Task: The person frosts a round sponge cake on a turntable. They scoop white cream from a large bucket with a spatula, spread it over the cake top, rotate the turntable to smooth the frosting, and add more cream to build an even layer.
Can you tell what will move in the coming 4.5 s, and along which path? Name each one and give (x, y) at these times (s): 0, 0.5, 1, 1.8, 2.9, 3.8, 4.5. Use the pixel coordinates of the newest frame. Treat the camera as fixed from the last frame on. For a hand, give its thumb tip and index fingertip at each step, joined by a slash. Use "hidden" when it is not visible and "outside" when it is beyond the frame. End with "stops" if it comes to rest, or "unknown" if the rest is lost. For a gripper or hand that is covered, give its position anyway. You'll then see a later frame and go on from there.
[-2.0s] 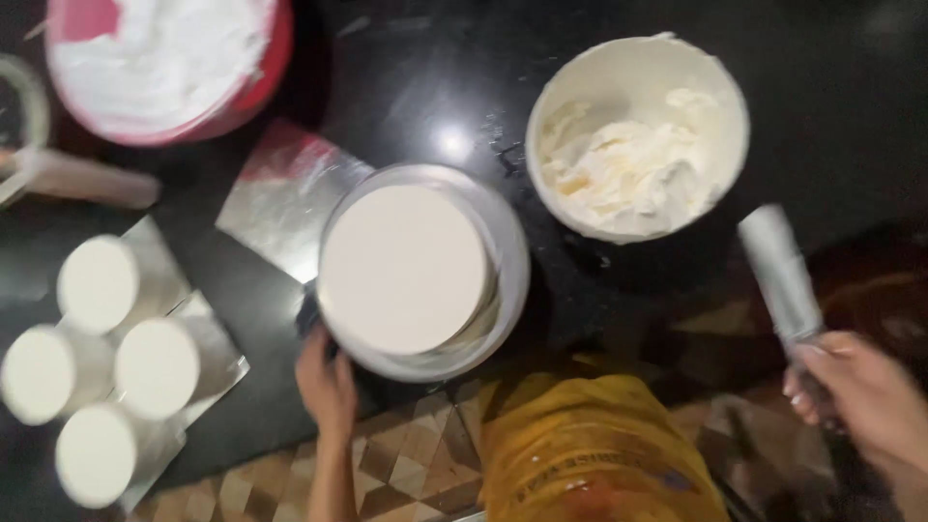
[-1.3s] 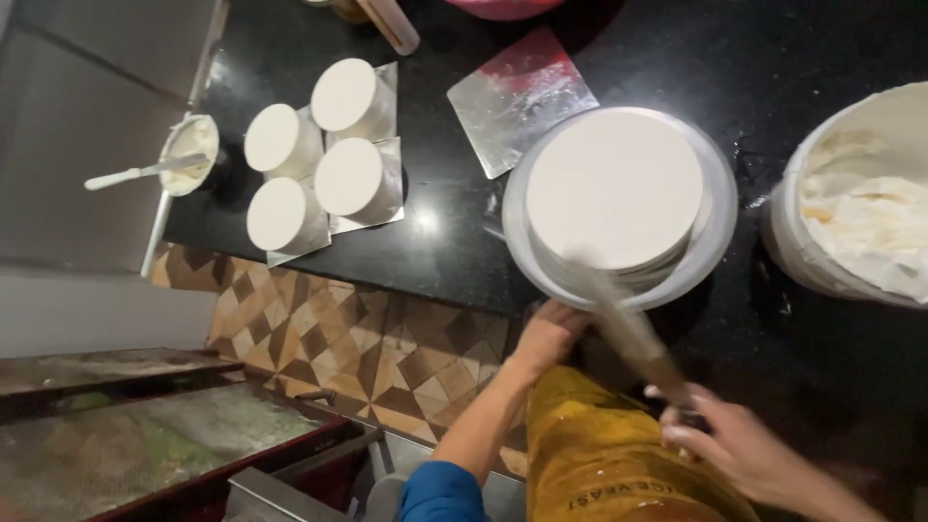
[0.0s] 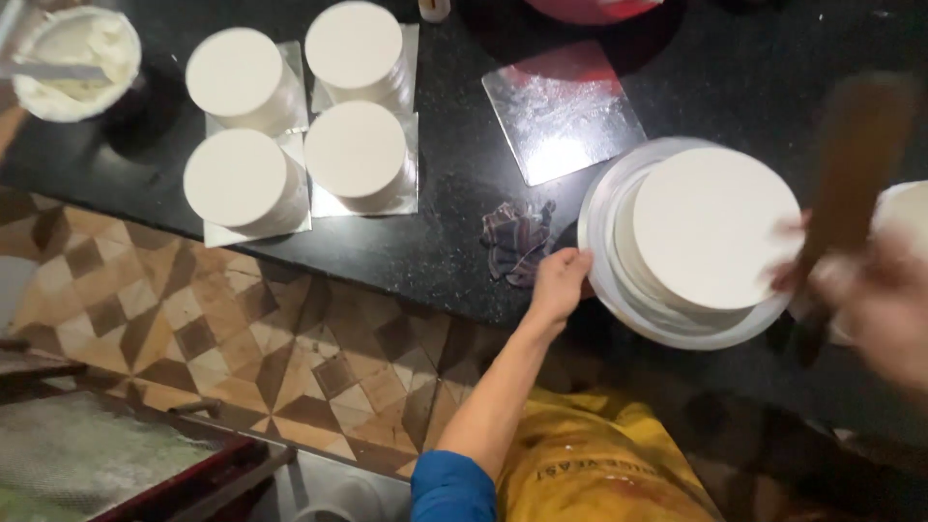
metal icing spatula with dark handle: (838, 225) (668, 180) (680, 203) (701, 210) (700, 209) (734, 226) (736, 312)
round metal cake turntable: (689, 244) (626, 211) (645, 183) (670, 180) (672, 179) (693, 181) (727, 170)
large round white frosted cake: (710, 232) (646, 195) (663, 172) (689, 168) (690, 164) (708, 168) (733, 154)
left hand: (589, 255)/(597, 257) (601, 282)/(615, 296) (580, 261)/(593, 265) (613, 269)/(612, 271) (591, 255)/(594, 256) (539, 192)/(551, 202) (547, 165)/(557, 171)
right hand: (812, 266)/(777, 248) (644, 241)/(644, 222) (659, 252)/(668, 225) (685, 251)/(689, 229) (689, 252)/(686, 230) (718, 273)/(721, 249) (745, 321)/(742, 307)

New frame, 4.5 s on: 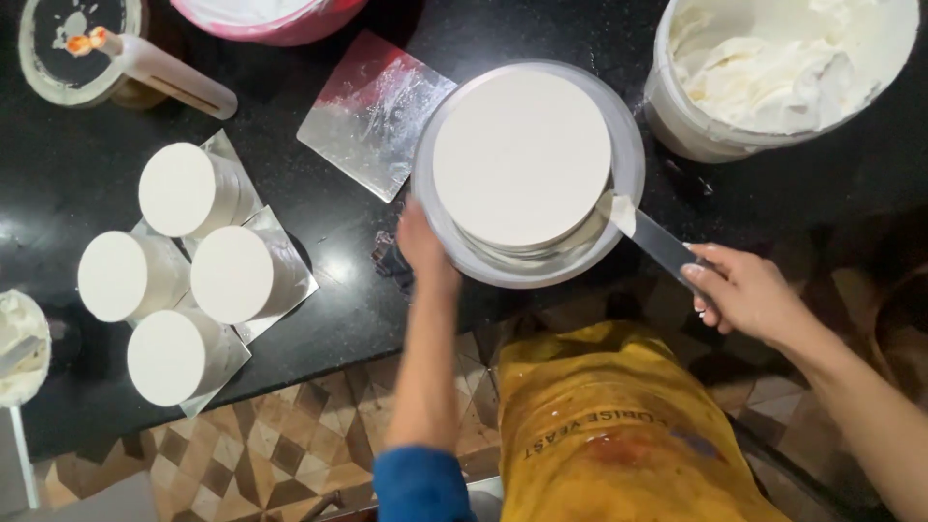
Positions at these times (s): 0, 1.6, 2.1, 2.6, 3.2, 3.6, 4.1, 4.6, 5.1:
metal icing spatula with dark handle: (676, 257) (877, 167) (729, 189) (544, 217) (519, 210) (482, 196) (515, 193) stops
round metal cake turntable: (528, 177) (502, 182) (512, 197) (518, 204) (519, 206) (521, 204) (513, 194) (511, 192) (511, 185)
large round white frosted cake: (522, 161) (505, 160) (516, 180) (521, 187) (520, 187) (524, 183) (517, 174) (518, 170) (517, 164)
left hand: (423, 207)/(440, 203) (483, 266)/(496, 269) (518, 268)/(532, 270) (517, 260)/(533, 265) (519, 267)/(536, 276) (523, 269)/(541, 273) (509, 265)/(522, 262) (472, 249)/(481, 240) (491, 255)/(498, 252)
right hand: (685, 266)/(682, 246) (909, 173)/(902, 155) unknown

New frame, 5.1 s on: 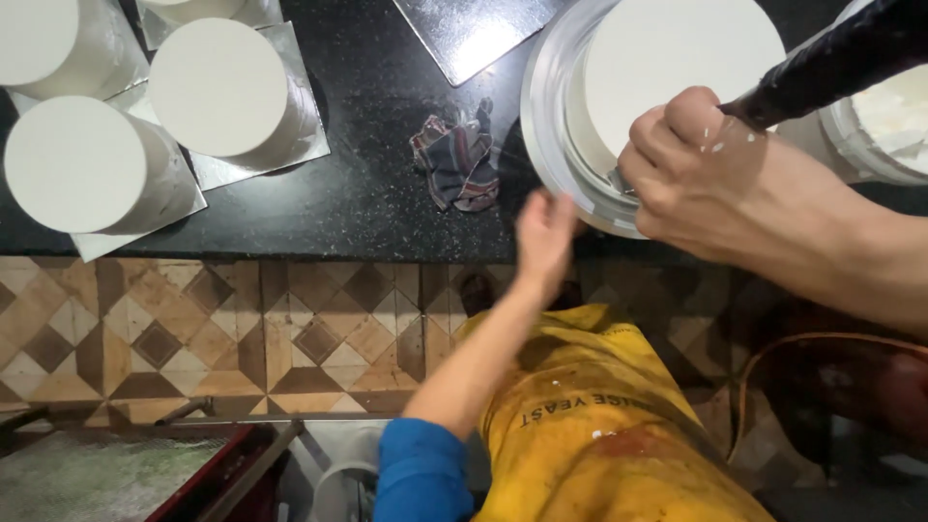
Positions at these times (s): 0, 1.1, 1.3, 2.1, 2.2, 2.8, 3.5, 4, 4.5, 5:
metal icing spatula with dark handle: (747, 112) (753, 114) (764, 111) (759, 236) (780, 206) (814, 142) (805, 144) (848, 187) (770, 193) (757, 192)
round metal cake turntable: (652, 106) (659, 109) (660, 109) (630, 99) (635, 68) (720, 69) (720, 69) (589, 89) (624, 109) (632, 115)
large round white frosted cake: (679, 80) (683, 87) (688, 88) (626, 84) (620, 55) (765, 37) (765, 37) (592, 76) (630, 99) (640, 112)
left hand: (560, 187)/(563, 186) (551, 186)/(557, 193) (561, 179)/(557, 199) (499, 28)/(503, 54) (488, 25)/(500, 43) (836, 252)/(892, 190) (836, 249)/(881, 188) (491, 0)/(493, 17) (740, 271)/(752, 237) (717, 282)/(743, 234)
right hand: (710, 180)/(724, 162) (724, 177)/(725, 157) (730, 177)/(737, 155) (821, 236)/(784, 214) (837, 235)/(801, 205) (830, 162)/(831, 129) (823, 163)/(821, 135) (836, 239)/(858, 207) (788, 249)/(782, 199) (778, 243)/(769, 189)

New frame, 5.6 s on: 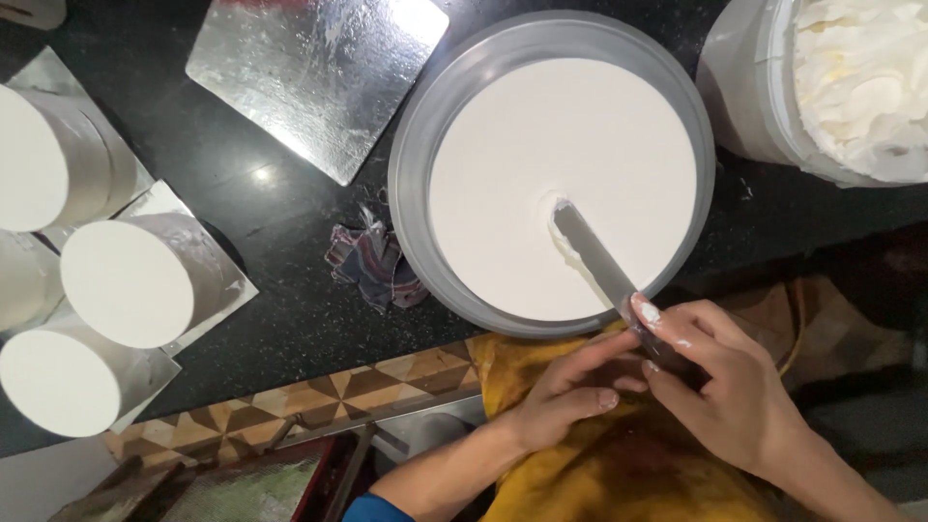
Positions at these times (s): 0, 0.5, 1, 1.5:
metal icing spatula with dark handle: (631, 302) (630, 312) (849, 170) (618, 357)
round metal cake turntable: (551, 174) (587, 171) (508, 171) (491, 131)
large round white frosted cake: (563, 188) (601, 185) (501, 161) (482, 108)
left hand: (609, 399)/(635, 335) (597, 402)/(627, 350) (422, 272)/(445, 278) (363, 200)/(336, 171)
right hand: (652, 372)/(641, 302) (654, 385)/(642, 324) (805, 250)/(849, 216) (663, 389)/(650, 365)

